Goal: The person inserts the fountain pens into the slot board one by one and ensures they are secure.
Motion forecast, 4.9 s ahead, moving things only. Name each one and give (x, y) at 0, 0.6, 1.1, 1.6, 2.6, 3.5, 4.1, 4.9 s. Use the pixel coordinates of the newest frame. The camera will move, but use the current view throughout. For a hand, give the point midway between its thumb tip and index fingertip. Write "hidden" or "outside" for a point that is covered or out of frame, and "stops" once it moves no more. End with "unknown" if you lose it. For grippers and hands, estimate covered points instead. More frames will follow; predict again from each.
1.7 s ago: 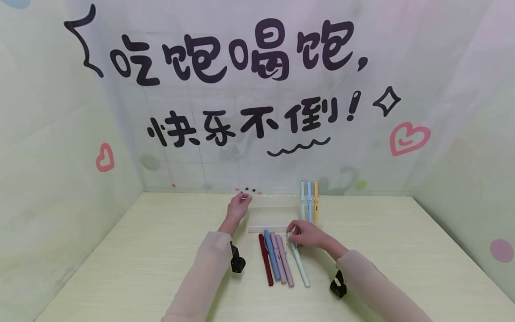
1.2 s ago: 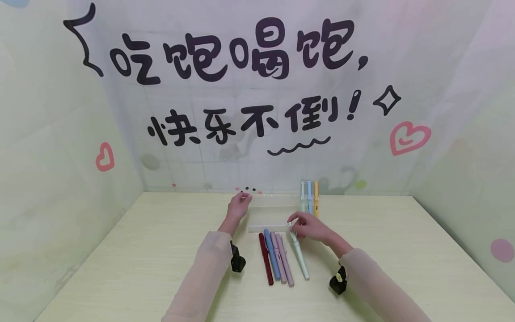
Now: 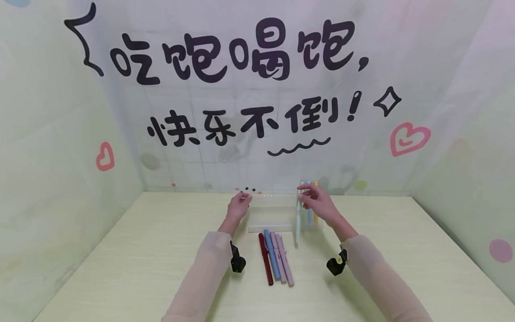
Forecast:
pale mint fountain pen: (299, 219) (300, 205) (300, 202) (299, 203) stops
right hand: (291, 192) (295, 179) (296, 179) (293, 185) stops

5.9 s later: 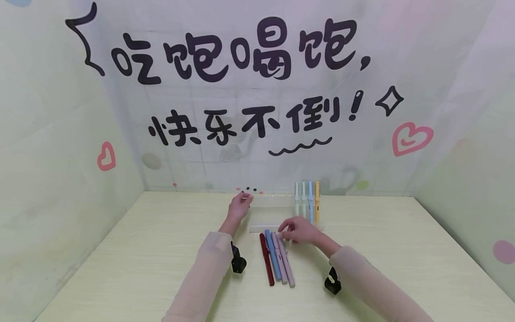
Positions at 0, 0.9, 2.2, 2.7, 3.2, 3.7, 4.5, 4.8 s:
mauve fountain pen: (286, 260) (289, 263) (301, 257) (299, 252) (297, 242) (297, 229) (296, 206) (294, 201)
right hand: (273, 233) (275, 240) (276, 237) (276, 227) (280, 217) (284, 203) (288, 181) (288, 178)

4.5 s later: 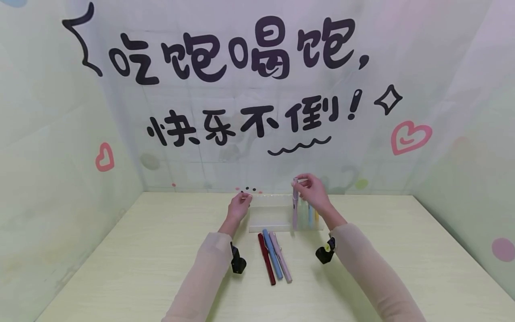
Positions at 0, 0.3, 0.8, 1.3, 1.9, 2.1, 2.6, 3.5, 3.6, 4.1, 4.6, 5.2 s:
right hand: (287, 181) (287, 178) (286, 181) (283, 185) (282, 186) (284, 187) (283, 185) (282, 185) (282, 186) (283, 185) (282, 196) (276, 224)

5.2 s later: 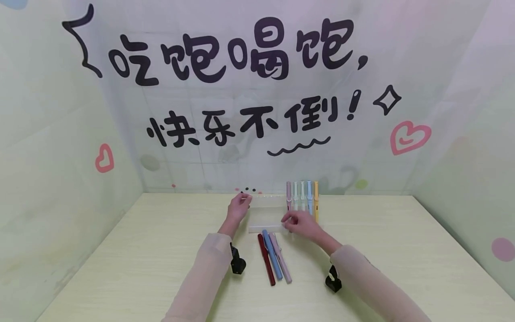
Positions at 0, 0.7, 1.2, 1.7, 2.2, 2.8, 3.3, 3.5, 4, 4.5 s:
light pink fountain pen: (281, 259) (281, 259) (288, 261) (296, 258) (295, 257) (298, 259) (300, 259) (299, 255) (290, 239) (287, 215)
right hand: (276, 224) (267, 238) (270, 240) (274, 241) (271, 241) (272, 239) (273, 241) (272, 236) (274, 213) (278, 190)

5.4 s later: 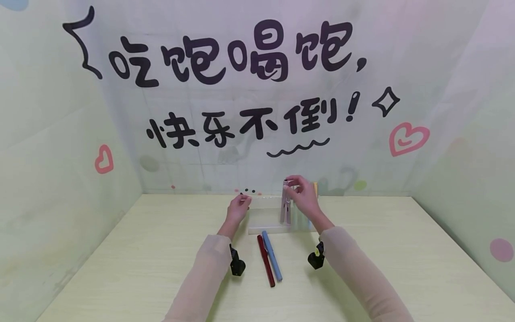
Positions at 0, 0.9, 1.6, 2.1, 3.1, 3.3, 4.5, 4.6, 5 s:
blue fountain pen: (272, 257) (272, 257) (272, 257) (272, 257) (272, 257) (272, 257) (274, 256) (275, 256) (286, 251)
right hand: (278, 183) (275, 186) (274, 186) (274, 186) (271, 190) (269, 203) (258, 238) (259, 238) (264, 238)

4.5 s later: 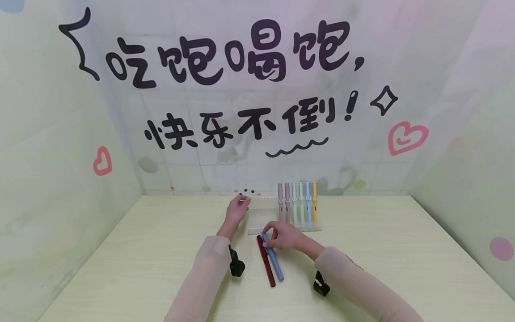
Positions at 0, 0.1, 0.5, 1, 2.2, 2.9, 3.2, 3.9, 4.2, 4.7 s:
blue fountain pen: (273, 257) (274, 257) (285, 252) (285, 252) (285, 248) (286, 243) (284, 236) (282, 209) (283, 201) (278, 203)
right hand: (257, 239) (258, 239) (263, 238) (262, 242) (268, 224) (268, 217) (270, 211) (274, 187) (277, 180) (273, 182)

